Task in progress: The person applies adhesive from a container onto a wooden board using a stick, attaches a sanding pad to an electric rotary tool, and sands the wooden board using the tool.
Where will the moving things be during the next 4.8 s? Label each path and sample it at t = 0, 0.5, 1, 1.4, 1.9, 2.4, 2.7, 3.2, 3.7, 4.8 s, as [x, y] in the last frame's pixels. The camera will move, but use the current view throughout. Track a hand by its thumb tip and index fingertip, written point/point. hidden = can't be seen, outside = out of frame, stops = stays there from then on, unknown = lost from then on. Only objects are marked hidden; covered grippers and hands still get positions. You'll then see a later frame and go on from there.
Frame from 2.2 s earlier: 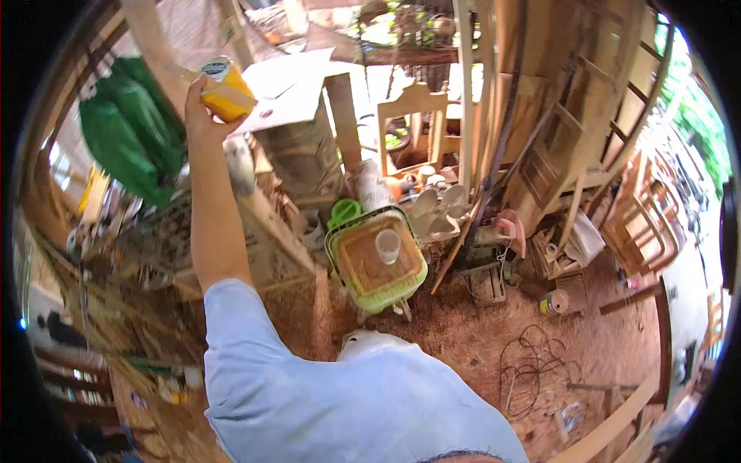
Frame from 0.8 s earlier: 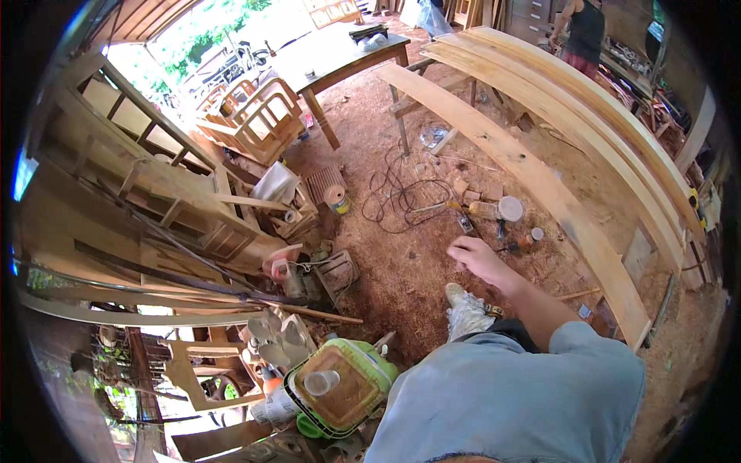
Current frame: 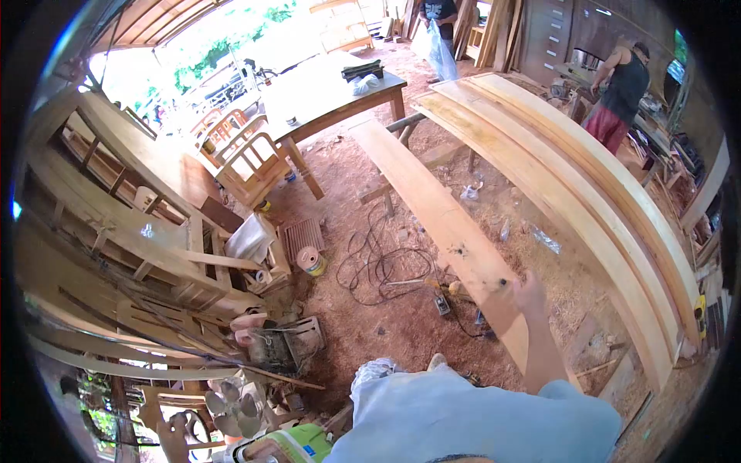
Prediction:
left hand: [167, 408]/[165, 404] [289, 213]/[284, 222] [372, 166]/[364, 174] [378, 161]/[378, 179] stops
right hand: [515, 279]/[525, 272] [529, 284]/[530, 293] [540, 290]/[541, 298] [545, 303]/[547, 308] [542, 303]/[544, 313] [541, 298]/[541, 308] [543, 299]/[542, 309] [542, 304]/[548, 315] [543, 306]/[547, 317] [542, 299]/[543, 308]

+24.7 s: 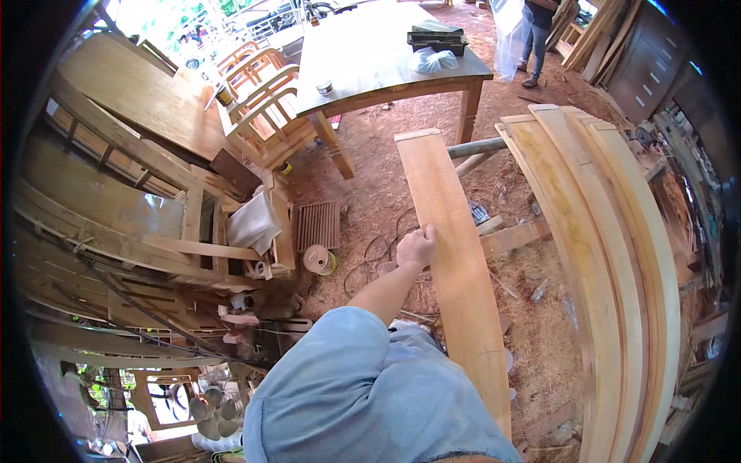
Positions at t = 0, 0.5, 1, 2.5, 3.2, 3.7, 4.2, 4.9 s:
left hand: [431, 224]/[422, 236] [430, 224]/[424, 235] [431, 225]/[425, 236] [290, 425]/[289, 424] [302, 426]/[305, 426] [299, 422]/[306, 423] [314, 421]/[321, 422] [322, 438]/[319, 435]
right hand: [523, 444]/[523, 447] [527, 440]/[534, 442] [527, 442]/[523, 446] [497, 302]/[499, 303] [497, 299]/[502, 300] stops

